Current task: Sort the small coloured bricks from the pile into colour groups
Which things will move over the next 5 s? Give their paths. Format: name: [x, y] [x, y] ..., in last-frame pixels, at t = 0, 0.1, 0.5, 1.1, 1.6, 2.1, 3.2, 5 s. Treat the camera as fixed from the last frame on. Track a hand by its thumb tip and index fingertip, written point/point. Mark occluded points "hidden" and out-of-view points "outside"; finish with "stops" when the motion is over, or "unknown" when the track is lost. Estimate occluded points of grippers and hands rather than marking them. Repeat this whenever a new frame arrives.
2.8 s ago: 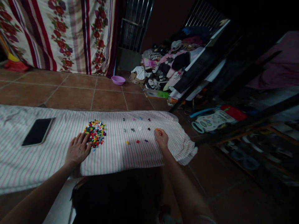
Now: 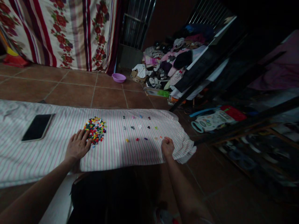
right hand: [166, 140]/[165, 138] [164, 140]/[164, 138] [140, 139]/[138, 137] [103, 141]/[100, 136] [101, 139]/[99, 135] [95, 140]/[93, 136] [101, 138]/[98, 134] [129, 137]/[128, 134]

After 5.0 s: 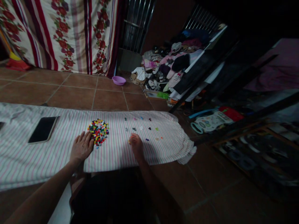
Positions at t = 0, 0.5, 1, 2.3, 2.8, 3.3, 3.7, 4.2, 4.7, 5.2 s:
small orange brick: [130, 142] [162, 138] stops
small red brick: hidden hidden hidden hidden hidden hidden hidden [103, 141] [103, 141] [115, 138]
left hand: [93, 142]/[94, 135] [93, 143]/[93, 138] [93, 143]/[93, 138] [92, 141]/[92, 134] [92, 140]/[92, 133] [91, 142]/[92, 135] [90, 145]/[87, 136] stops
right hand: [131, 138]/[130, 135] [163, 139]/[162, 138] [163, 140]/[161, 138] [136, 140]/[134, 139] [107, 141]/[103, 138] [104, 141]/[102, 138] [103, 142]/[102, 138] [103, 142]/[102, 140] [103, 142]/[103, 141] [117, 141]/[114, 138]

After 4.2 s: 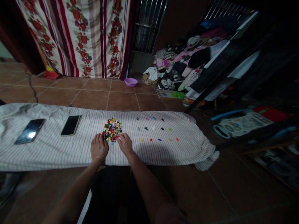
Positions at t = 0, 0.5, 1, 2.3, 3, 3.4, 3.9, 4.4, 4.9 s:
small red brick: [117, 138] [117, 138] [128, 136] [150, 139] stops
right hand: [117, 139]/[116, 137] [118, 139]/[117, 139] [130, 139]/[127, 137] [151, 141]/[149, 138] [151, 140]/[149, 139] [152, 138]/[149, 136] [125, 134]/[122, 131] [114, 132]/[112, 131] [120, 130]/[118, 128]

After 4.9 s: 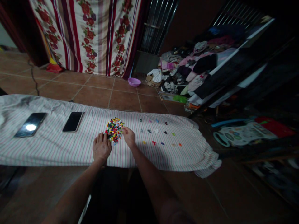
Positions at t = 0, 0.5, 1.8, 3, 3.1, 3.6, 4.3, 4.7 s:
small light grey brick: [123, 129] hidden [143, 131] stops

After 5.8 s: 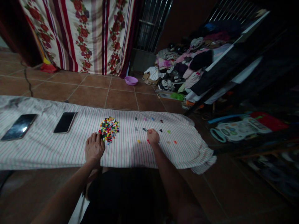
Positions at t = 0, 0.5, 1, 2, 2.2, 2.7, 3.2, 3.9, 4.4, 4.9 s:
small dark grey brick: hidden hidden hidden hidden hidden [112, 139] [126, 131] [144, 128] stops
right hand: [150, 132]/[148, 131] [149, 132]/[146, 130] [148, 132]/[146, 129] [113, 139]/[110, 137] [113, 139]/[110, 138] [113, 140]/[112, 139] [128, 134]/[126, 131] [146, 128]/[145, 127] [146, 128]/[144, 128] [128, 131]/[125, 129]

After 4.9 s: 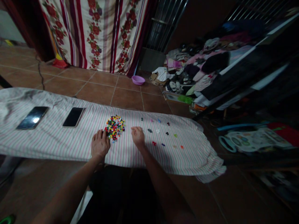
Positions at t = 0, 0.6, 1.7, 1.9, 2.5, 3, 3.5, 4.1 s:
small light grey brick: hidden [120, 135] [129, 131] [137, 130] [143, 129] stops
right hand: [134, 131]/[131, 129] [121, 136]/[119, 133] [131, 133]/[128, 131] [138, 131]/[136, 129] [146, 130]/[144, 128] [145, 131]/[142, 129] [135, 131]/[131, 129] [123, 136]/[121, 130]

